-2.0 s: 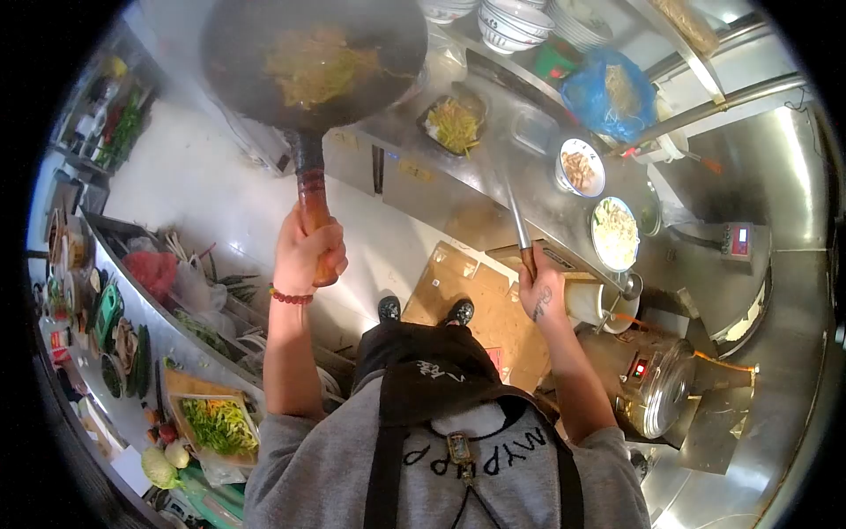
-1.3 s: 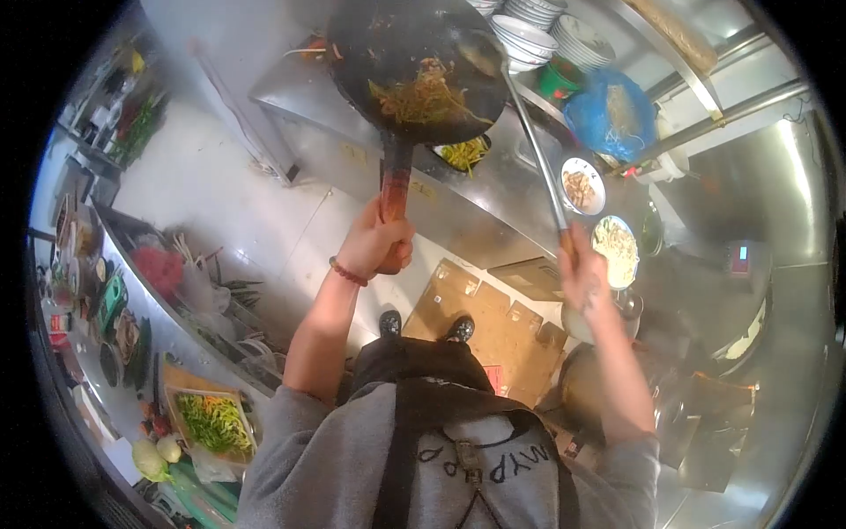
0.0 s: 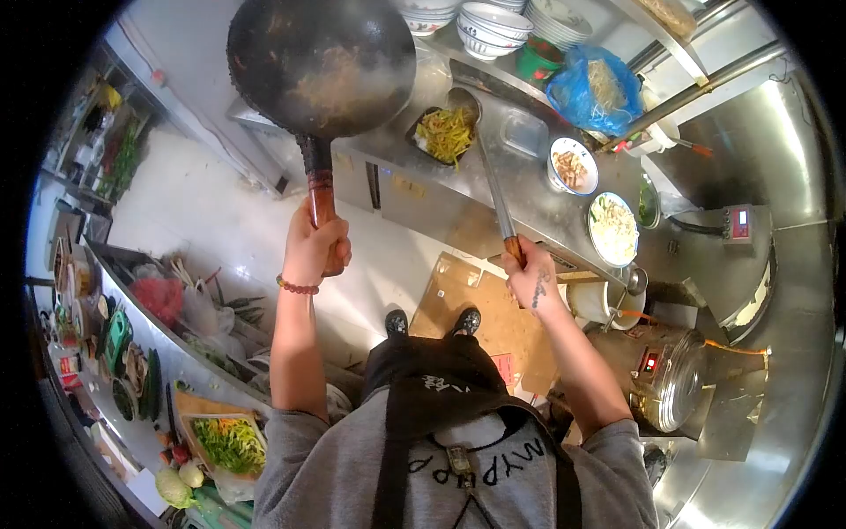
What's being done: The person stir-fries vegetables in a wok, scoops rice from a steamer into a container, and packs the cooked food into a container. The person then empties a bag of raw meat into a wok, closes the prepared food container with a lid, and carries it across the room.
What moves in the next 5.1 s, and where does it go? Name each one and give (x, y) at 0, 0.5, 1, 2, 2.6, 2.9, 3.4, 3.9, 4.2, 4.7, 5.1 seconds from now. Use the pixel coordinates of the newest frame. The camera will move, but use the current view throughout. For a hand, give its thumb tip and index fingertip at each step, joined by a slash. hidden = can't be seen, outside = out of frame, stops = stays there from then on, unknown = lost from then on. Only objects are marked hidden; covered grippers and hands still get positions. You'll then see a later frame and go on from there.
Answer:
black wok with wooden handle: (321, 62) (346, 46) (397, 30) (411, 34) (410, 45) (412, 42) (427, 38) (667, 373) (662, 480) (648, 501) (646, 498)
long metal ladle with wooden handle: (492, 179) (486, 126) (451, 95) (465, 151) (473, 137) (473, 169) (510, 188) (594, 362) (627, 452) (632, 495) (632, 495)
left hand: (343, 222)/(334, 200) (363, 220)/(354, 200) (406, 207)/(396, 187) (426, 200)/(416, 182) (433, 196)/(425, 179) (435, 190)/(425, 172) (418, 196)/(410, 176) (574, 438)/(580, 423) (635, 493)/(634, 494) (639, 500)/(638, 502) (630, 501)/(627, 497)
right hand: (506, 256)/(506, 253) (525, 240)/(535, 206) (509, 196)/(513, 165) (514, 238)/(518, 209) (548, 215)/(546, 185) (549, 246)/(546, 217) (574, 281)/(580, 252) (612, 464)/(612, 451) (636, 509)/(634, 503) outside outside

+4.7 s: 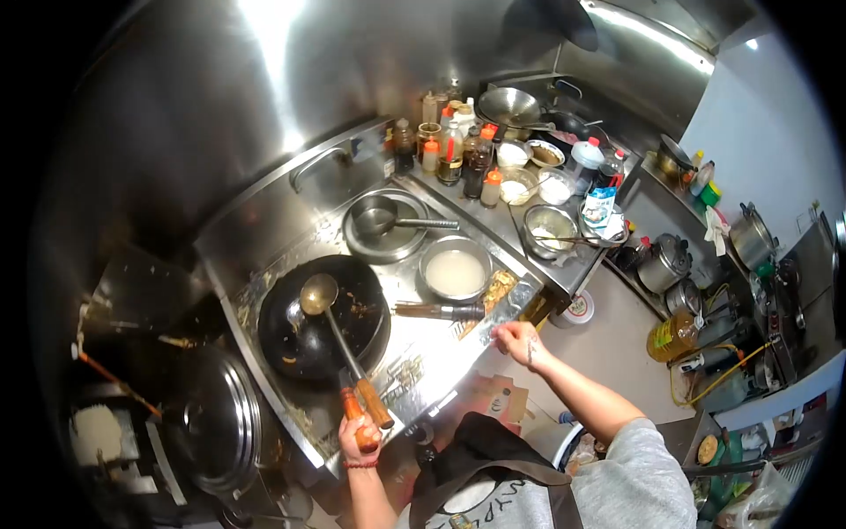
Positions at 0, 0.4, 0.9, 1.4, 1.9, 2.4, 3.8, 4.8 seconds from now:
black wok with wooden handle: (322, 317) (320, 304) (316, 302) (310, 315) (305, 322) (313, 320) hidden hidden
steel water scoop with handle: (374, 216) (373, 219) (396, 219) (363, 206) (349, 276) (355, 252) hidden hidden
left hand: (356, 421)/(357, 411) (366, 405)/(364, 400) (367, 406)/(367, 410) (365, 411)/(366, 418) (381, 410)/(373, 415) (437, 494)/(432, 501) outside unknown
right hand: (495, 331)/(491, 331) (443, 232)/(445, 219) (441, 237)/(443, 233) (435, 247)/(435, 246) (437, 307)/(434, 300) (438, 262)/(426, 249) unknown

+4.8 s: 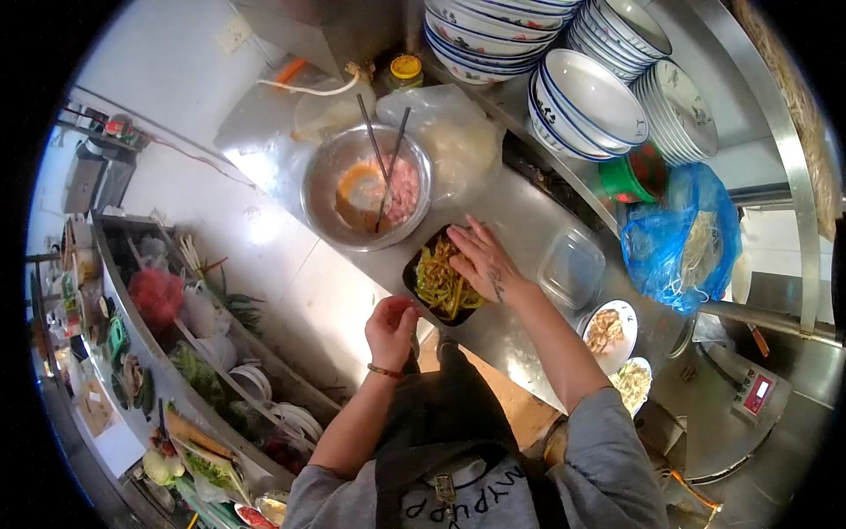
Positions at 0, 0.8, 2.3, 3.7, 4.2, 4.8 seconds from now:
black square takeout container: (447, 276) (447, 276) (457, 277) (465, 280) (453, 298) (446, 320)
clear plastic lid: (572, 267) (581, 261) (454, 273) (466, 276) (455, 295) (444, 317)
left hand: (410, 310)/(407, 303) (406, 314)/(407, 295) (426, 299)/(410, 266) (421, 278)/(423, 267) (415, 308)/(419, 301) (403, 329)/(405, 320)
right hand: (457, 258)/(453, 230) (578, 288)/(593, 266) (467, 239)/(465, 218) (510, 269)/(510, 267) (491, 319)/(500, 301) (477, 341)/(474, 307)

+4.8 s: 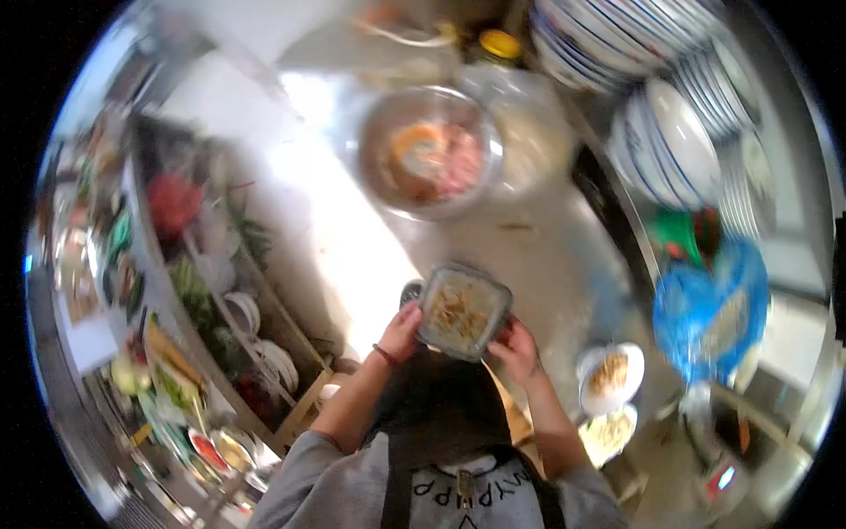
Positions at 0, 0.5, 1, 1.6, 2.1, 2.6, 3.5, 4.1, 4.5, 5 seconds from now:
black square takeout container: (463, 313) (272, 300) (106, 251) (100, 165) (92, 112) (94, 94) hidden (111, 57) hidden (95, 85)
clear plastic lid: (463, 311) (266, 299) (105, 250) (100, 165) (91, 111) (93, 94) hidden (110, 57) hidden (94, 86)
left hand: (416, 310)/(421, 300) (229, 326)/(244, 299) (102, 281)/(114, 261) (93, 192)/(104, 178) (86, 133)/(95, 122) (86, 111)/(93, 103) (93, 88)/(100, 83) (104, 72)/(110, 65) unknown
right hand: (490, 346)/(497, 310) (307, 320)/(310, 286) (102, 239)/(107, 230) (98, 136)/(103, 143) (98, 95)/(99, 92) (100, 85)/(100, 81) unknown

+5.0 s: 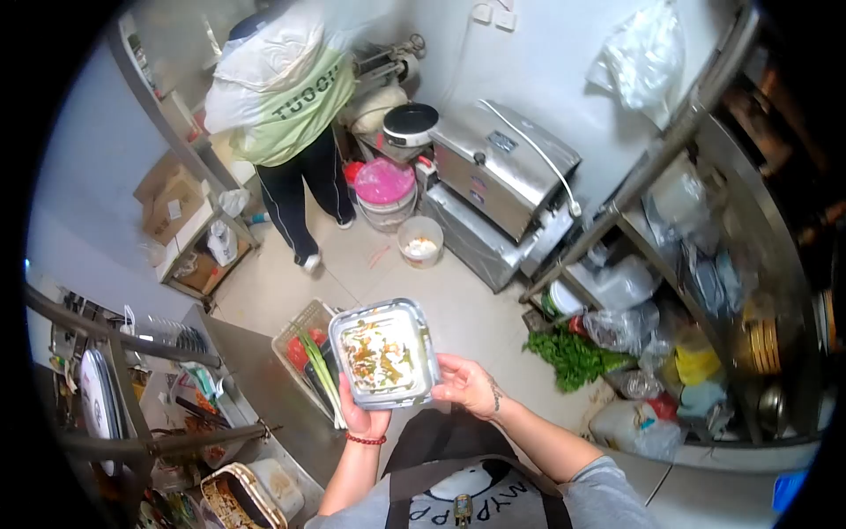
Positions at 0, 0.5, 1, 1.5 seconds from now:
black square takeout container: (385, 354) (294, 236) (258, 169) (234, 162)
clear plastic lid: (383, 352) (290, 234) (254, 169) (230, 164)
left hand: (339, 376)/(364, 352) (260, 257)/(274, 237) (234, 184)/(245, 171) (216, 175)/(222, 169)
right hand: (435, 390)/(430, 356) (446, 298)/(441, 307) (409, 67)/(412, 73) (297, 74)/(294, 75)

